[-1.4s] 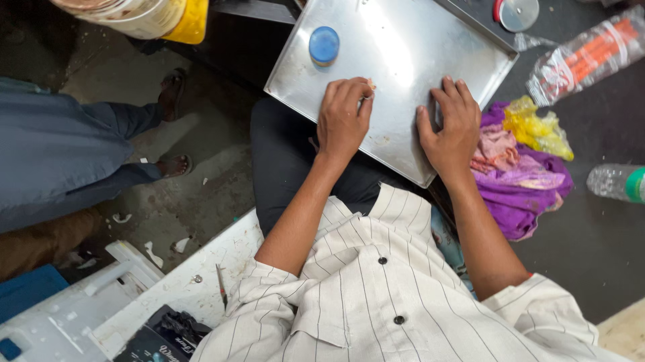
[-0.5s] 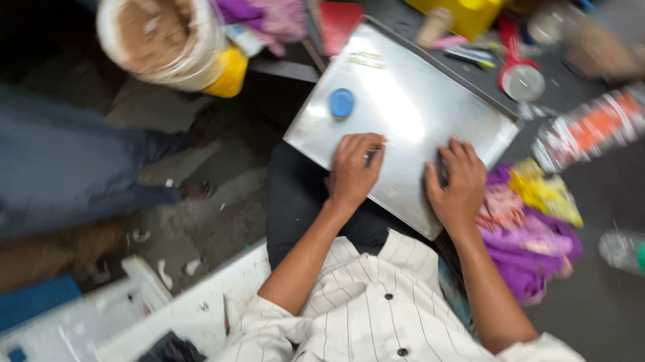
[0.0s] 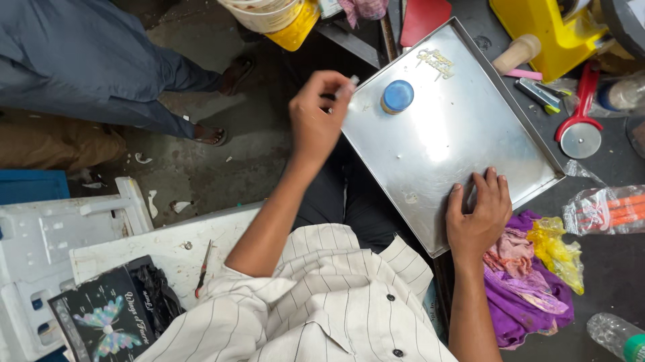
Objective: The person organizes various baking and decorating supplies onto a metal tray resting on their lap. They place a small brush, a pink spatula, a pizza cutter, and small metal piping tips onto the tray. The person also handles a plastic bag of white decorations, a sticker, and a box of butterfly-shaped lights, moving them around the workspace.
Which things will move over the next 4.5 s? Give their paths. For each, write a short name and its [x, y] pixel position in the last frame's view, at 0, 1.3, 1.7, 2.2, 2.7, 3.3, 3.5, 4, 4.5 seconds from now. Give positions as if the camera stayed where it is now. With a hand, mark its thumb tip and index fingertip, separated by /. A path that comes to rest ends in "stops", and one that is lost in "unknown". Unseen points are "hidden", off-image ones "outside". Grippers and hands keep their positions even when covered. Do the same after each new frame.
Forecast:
rectangular metal tray: [448, 139] [449, 139] [432, 163] [424, 184] [403, 179] [415, 189] [417, 190] [425, 199] [425, 199]
Happy Birthday cake topper: [435, 63] [435, 63] [435, 63] [435, 63] [435, 63] [435, 63] [435, 63] [370, 139] [369, 148]
small jar with blue lid: [397, 97] [397, 97] [397, 97] [397, 97] [397, 97] [397, 97] [397, 97] [397, 97] [359, 192]
left hand: [351, 83]/[345, 81] [375, 53]/[359, 75] [349, 109]/[347, 120] [342, 154]/[340, 170] [336, 106]/[354, 132] [340, 112]/[380, 119] [341, 112]/[383, 123] [343, 120]/[382, 131] [347, 119]/[384, 130]
right hand: [459, 187]/[475, 175] [457, 183]/[474, 173] [497, 195]/[503, 184] [471, 185]/[479, 175] [442, 202]/[451, 192] [452, 196]/[456, 193] [445, 195]/[452, 193] [378, 163]/[383, 131] [369, 176]/[379, 159]

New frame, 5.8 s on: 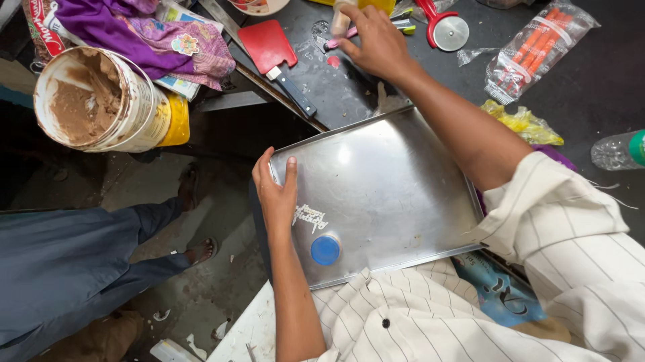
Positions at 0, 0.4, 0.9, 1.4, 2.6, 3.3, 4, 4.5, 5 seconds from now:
rectangular metal tray: [375, 196] [372, 197] [345, 202] [344, 204] [358, 189] [365, 189] [342, 184] [340, 193] [352, 193]
clear toothpick container: [343, 17] [346, 19] [290, 163] [297, 178] [269, 166] [271, 154] [258, 154] [255, 157] [262, 156]
pink pen-shaped tool: [341, 39] [341, 39] [341, 39] [341, 39] [341, 39] [327, 26] [400, 128] [423, 149] [426, 151]
metal stapler with green tips: [403, 26] [403, 26] [403, 26] [403, 26] [403, 26] [403, 26] [403, 26] [403, 26] [386, 34]
left hand: [291, 159]/[271, 148] [288, 160]/[278, 152] [262, 180]/[254, 173] [260, 177]/[250, 170] [247, 167]/[254, 158] [255, 162]/[247, 156] [243, 166]/[236, 160] [240, 173]/[232, 165] [253, 170]/[247, 167]
right hand: [339, 43]/[342, 8] [334, 20]/[344, 13] [299, 166]/[292, 137] [304, 182]/[301, 157] [290, 171]/[284, 149] [346, 27]/[329, 8] [402, 142]/[392, 134] [408, 124]/[411, 111] [375, 32]/[390, 8]

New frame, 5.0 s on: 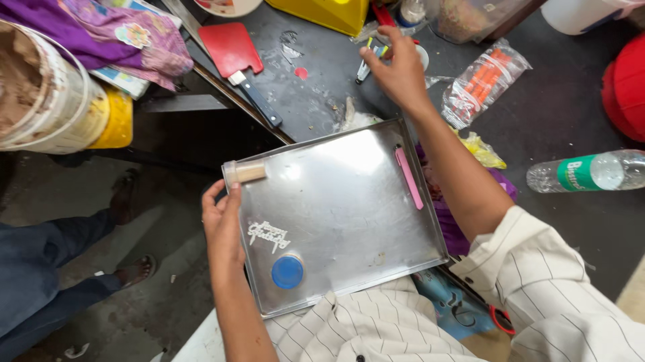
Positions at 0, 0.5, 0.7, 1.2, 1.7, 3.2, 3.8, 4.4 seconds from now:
rectangular metal tray: [335, 213] [331, 217] [326, 215] [330, 208] [330, 206] [329, 200] [311, 186] [306, 187]
clear toothpick container: [244, 172] [237, 177] [238, 171] [246, 167] [247, 165] [250, 162] [244, 154] [244, 153]
metal stapler with green tips: [371, 58] [404, 96] [417, 143] [416, 152] [415, 161] [437, 164] [506, 183] [523, 177]
left hand: [234, 186]/[226, 182] [226, 190]/[219, 186] [229, 184]/[222, 179] [233, 183]/[227, 178] [235, 180]/[227, 176] [235, 179]/[230, 173] [223, 181]/[228, 174] [216, 186]/[235, 179]
right hand: [364, 58]/[380, 37] [407, 107]/[409, 76] [416, 151]/[417, 112] [422, 158]/[408, 132] [425, 161]/[413, 121] [463, 149]/[444, 131] [481, 197]/[486, 187] [502, 197]/[502, 174]

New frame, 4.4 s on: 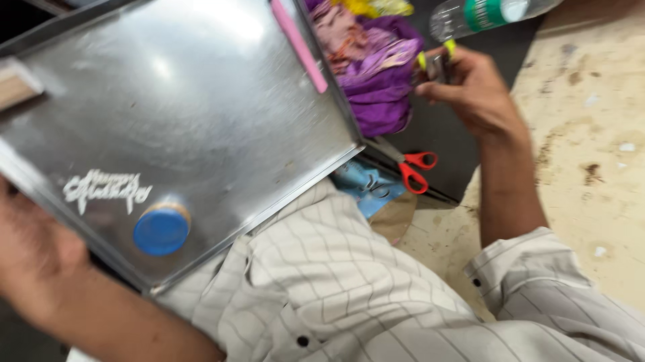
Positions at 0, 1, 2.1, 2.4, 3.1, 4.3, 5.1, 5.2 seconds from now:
rectangular metal tray: [176, 116] [182, 112] [239, 133] stops
clear toothpick container: [14, 84] [20, 82] [67, 111] stops
metal stapler with green tips: [435, 64] [367, 139] [304, 102] [286, 123] [400, 87] [399, 84] [369, 178] [364, 172]
purple and pink cloth: [371, 65] [371, 65] [371, 65] [371, 65] [485, 49] [459, 78] [394, 92] [394, 92]
left hand: outside/[29, 134] [12, 142]/[7, 125] [320, 131]/[293, 98] [317, 130]/[295, 105] [411, 88]/[423, 31] [409, 85]/[421, 24] [386, 171]/[373, 149] [375, 173]/[367, 157]
right hand: [418, 93]/[418, 64] [369, 112]/[353, 108] [376, 75]/[309, 59] [398, 65]/[408, 42] [439, 86]/[447, 71] [428, 91]/[430, 78] [481, 47]/[493, 23] [453, 26]/[466, 1]

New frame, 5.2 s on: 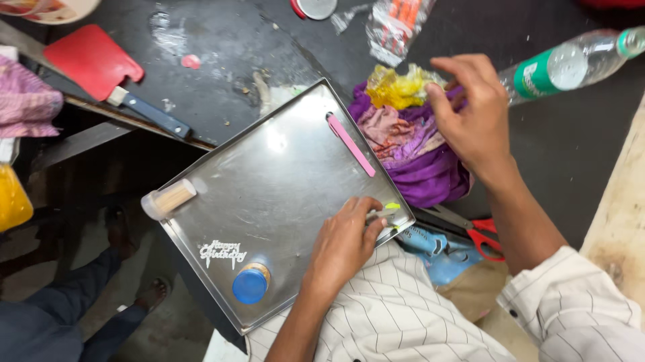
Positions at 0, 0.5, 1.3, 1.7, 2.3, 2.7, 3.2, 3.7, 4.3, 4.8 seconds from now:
metal stapler with green tips: [381, 217] [349, 225] stops
red pizza cutter: [312, 7] [312, 7] [278, 26] [256, 204] [209, 251] [180, 272] [169, 259] [201, 254] [165, 266] [206, 258]
clear packet of orange sticks: [397, 26] [394, 3] [257, 144] stops
left hand: [385, 219]/[378, 205] [332, 228]/[321, 202] [131, 288]/[130, 278] [178, 253]/[151, 232] [176, 283]/[164, 279] [184, 289]/[204, 272] [174, 278]/[204, 270] [207, 272]/[228, 267] [166, 285]/[208, 283] [208, 263]/[242, 292]
right hand: [432, 88]/[437, 67] [368, 17]/outside [277, 9]/outside [271, 216]/[254, 178] [250, 215]/[237, 187] [244, 267]/[239, 247] [256, 233]/[238, 198] [231, 266]/[215, 198] [251, 259]/[243, 248] [258, 246]/[251, 224]

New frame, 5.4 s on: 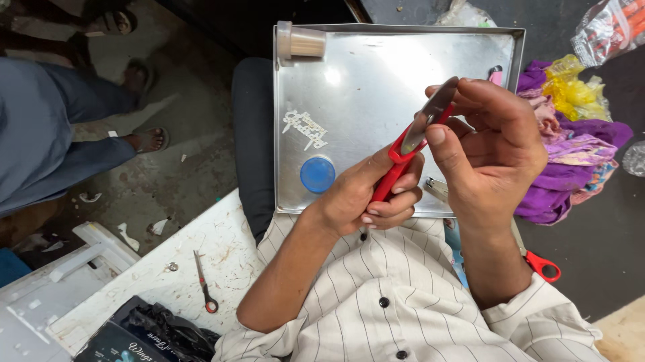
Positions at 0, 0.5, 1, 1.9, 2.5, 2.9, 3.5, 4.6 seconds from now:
rectangular metal tray: [393, 121] [393, 121] [393, 121] [393, 121] [393, 121] [393, 121] [389, 126] [383, 130]
red pizza cutter: [413, 136] [422, 138] [411, 117] [360, 94] [392, 111] [449, 120] outside outside
left hand: [390, 137]/[392, 188] [388, 141]/[392, 194] [384, 139]/[387, 171] [347, 115]/[349, 145] [373, 135]/[370, 142] [432, 200]/[435, 135] [294, 68]/[293, 69] [297, 70]/[289, 70]
right hand: [433, 128]/[467, 87] [442, 128]/[468, 90] [462, 117]/[472, 77] [438, 124]/[441, 88] [410, 138]/[449, 77] [450, 133]/[433, 116] outside outside

